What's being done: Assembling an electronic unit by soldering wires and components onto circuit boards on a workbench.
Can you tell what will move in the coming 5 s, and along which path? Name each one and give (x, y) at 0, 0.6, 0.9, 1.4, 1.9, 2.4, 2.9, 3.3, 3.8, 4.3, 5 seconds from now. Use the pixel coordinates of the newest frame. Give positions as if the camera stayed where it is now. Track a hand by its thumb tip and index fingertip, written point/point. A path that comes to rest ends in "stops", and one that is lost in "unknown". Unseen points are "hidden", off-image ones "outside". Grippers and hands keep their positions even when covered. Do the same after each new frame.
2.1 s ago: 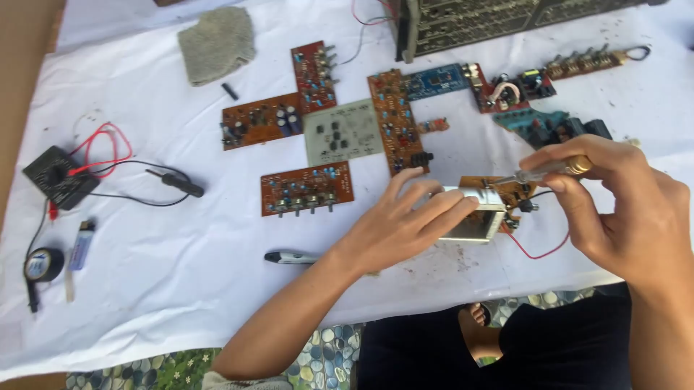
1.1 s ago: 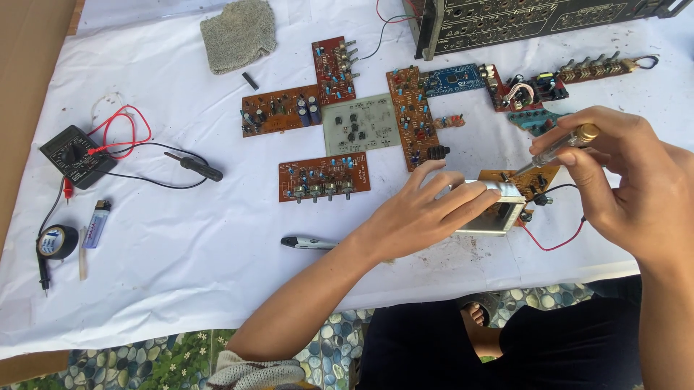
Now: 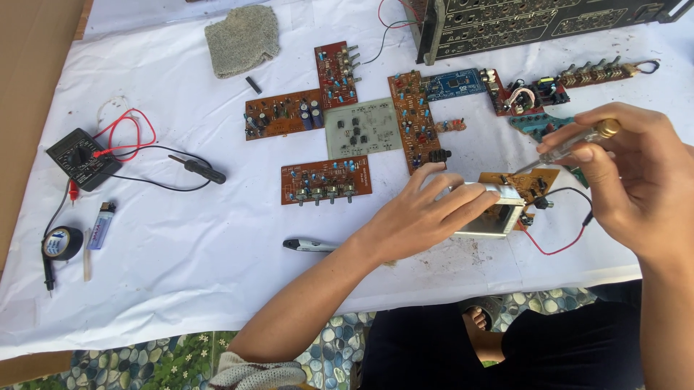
clear screwdriver with brass cap: (560, 151) (557, 157) (565, 147) (557, 150) (552, 148) (550, 171) (553, 206) (550, 211) (554, 222) (563, 233) (553, 232)
right hand: (582, 145)/(586, 118) (571, 152)/(577, 124) (571, 151)/(589, 124) (574, 151)/(560, 128) (562, 151)/(552, 126) (554, 186)/(566, 157) (553, 223)/(558, 206) (549, 227)/(557, 216) (556, 238)/(560, 230) (568, 257)/(572, 249) (558, 259)/(560, 250)

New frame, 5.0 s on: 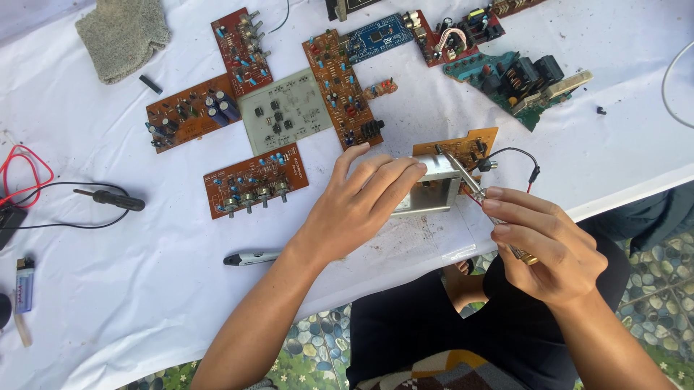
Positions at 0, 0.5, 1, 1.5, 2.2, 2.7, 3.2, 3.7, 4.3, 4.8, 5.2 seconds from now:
clear screwdriver with brass cap: (489, 208) (483, 203) (489, 191) (482, 213) stops
right hand: (497, 237)/(498, 227) (493, 237)/(486, 222) (498, 208)/(500, 198) (487, 240)/(490, 230) (496, 233)/(501, 226) (499, 229)/(506, 225) (496, 232)/(499, 228) (494, 229)/(499, 228) stops

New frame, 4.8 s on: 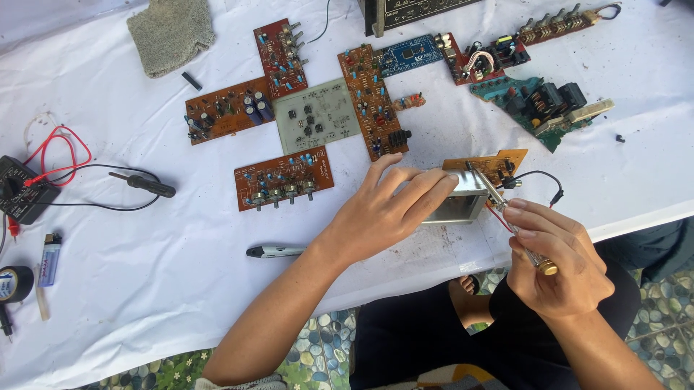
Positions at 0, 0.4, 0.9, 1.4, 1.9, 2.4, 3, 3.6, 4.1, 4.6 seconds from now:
clear screwdriver with brass cap: (512, 219) (512, 218) (511, 219) (510, 219) (514, 215) (575, 122) (503, 131) hidden hidden (489, 159)
orange circuit board with metal heatsink: (472, 188) (472, 188) (472, 189) (472, 187) (472, 187) (460, 180) (463, 182) (465, 198) stops
left hand: (424, 184)/(451, 178) (427, 183)/(449, 178) (427, 184)/(450, 178) (428, 184)/(451, 177) (426, 182)/(451, 176) (402, 193)/(438, 165) (428, 219)/(440, 167) (423, 229)/(439, 180) (427, 220)/(439, 186) (429, 211)/(438, 188)
right hand: (516, 236)/(522, 235) (514, 235)/(521, 235) (515, 235)/(520, 234) (515, 236)/(522, 236) (519, 228)/(520, 231) (604, 102)/(613, 96) (558, 53)/(544, 93) (582, 86)/(577, 135) (561, 84)/(551, 146) (548, 80)/(532, 137)

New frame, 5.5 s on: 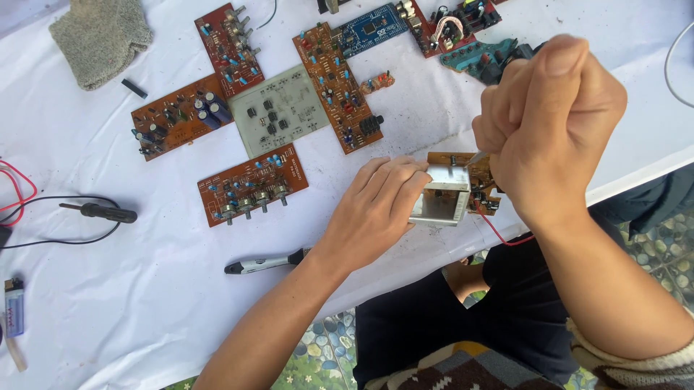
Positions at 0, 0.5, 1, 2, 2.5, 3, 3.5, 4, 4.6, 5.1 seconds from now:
clear screwdriver with brass cap: (480, 155) (474, 158) (469, 160) (479, 155) (484, 152) (475, 150) (481, 153) (478, 153) (460, 149) (459, 150)
orange circuit board with metal heatsink: (455, 187) (456, 189) (454, 190) (455, 187) (455, 189) (455, 188) (455, 189) (455, 186) (438, 195) (454, 188)
left hand: (406, 188)/(424, 177) (412, 191)/(425, 179) (399, 182)/(424, 181) (415, 195)/(423, 181) (419, 191)/(423, 180) (421, 210)/(423, 181) (421, 212)/(423, 183) (421, 216)/(423, 178) (417, 206)/(427, 180) (421, 212)/(421, 180)
right hand: (572, 48)/(533, 116) (538, 72)/(516, 116) (551, 83)/(521, 142) (558, 74)/(532, 121) (604, 53)/(547, 101) (577, 48)/(532, 99) (595, 52)/(540, 106) (574, 49)/(530, 99) (429, 139)/(438, 164) (467, 32)/(469, 96)

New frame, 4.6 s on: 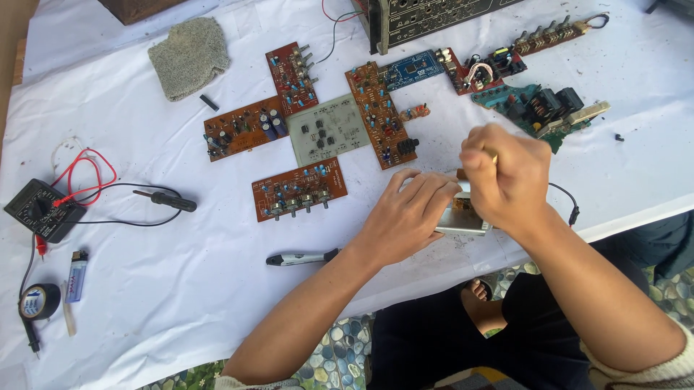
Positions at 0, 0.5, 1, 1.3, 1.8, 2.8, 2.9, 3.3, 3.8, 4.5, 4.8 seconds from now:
clear screwdriver with brass cap: (491, 157) (490, 159) (489, 160) hidden hidden hidden hidden hidden (489, 162) (513, 198) (524, 214)
orange circuit board with metal heatsink: (466, 206) (481, 202) (480, 200) (481, 201) (482, 200) (482, 200) (481, 198) (482, 201) (482, 200) (483, 198) (477, 196)
right hand: (467, 145)/(471, 171) (502, 66)/(501, 117) (507, 55)/(503, 109) (512, 83)/(507, 126) (491, 105)/(492, 142) (506, 86)/(505, 128) (498, 112)/(501, 144) (489, 71)/(495, 119) (506, 57)/(501, 107) (528, 108)/(511, 139) (518, 221)/(502, 218)

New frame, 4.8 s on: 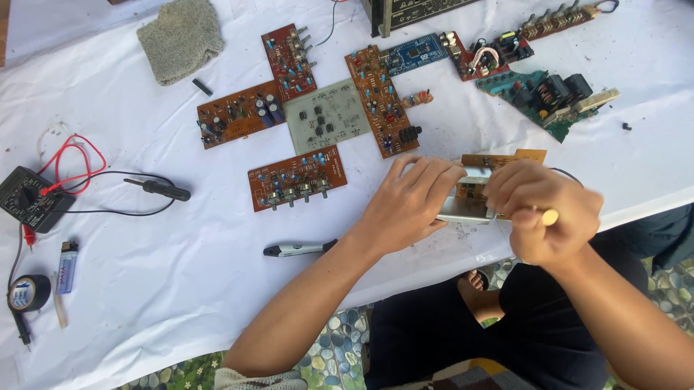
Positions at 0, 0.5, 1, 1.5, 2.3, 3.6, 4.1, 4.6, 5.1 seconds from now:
clear screwdriver with brass cap: (531, 207) (507, 192) (528, 218) (523, 203) (524, 219) (526, 205) (510, 209) (507, 220) (511, 217)
orange circuit board with metal heatsink: (479, 187) (491, 186) (492, 189) (492, 187) (489, 184) (499, 188) stops
left hand: (450, 218)/(458, 173) (447, 210)/(465, 173) (447, 222)/(459, 175) (455, 202)/(460, 174) (451, 228)/(455, 172) (459, 187)/(464, 188) (459, 190)/(464, 189) (462, 191)/(467, 190) (465, 194)/(469, 191)
right hand: (526, 214)/(507, 210) (482, 268)/(475, 245) (542, 280)/(527, 264) (528, 244)/(517, 234) (535, 278)/(529, 271) (545, 266)/(538, 255) (505, 271)/(514, 265) (483, 281)/(491, 275) (489, 280)/(496, 269)

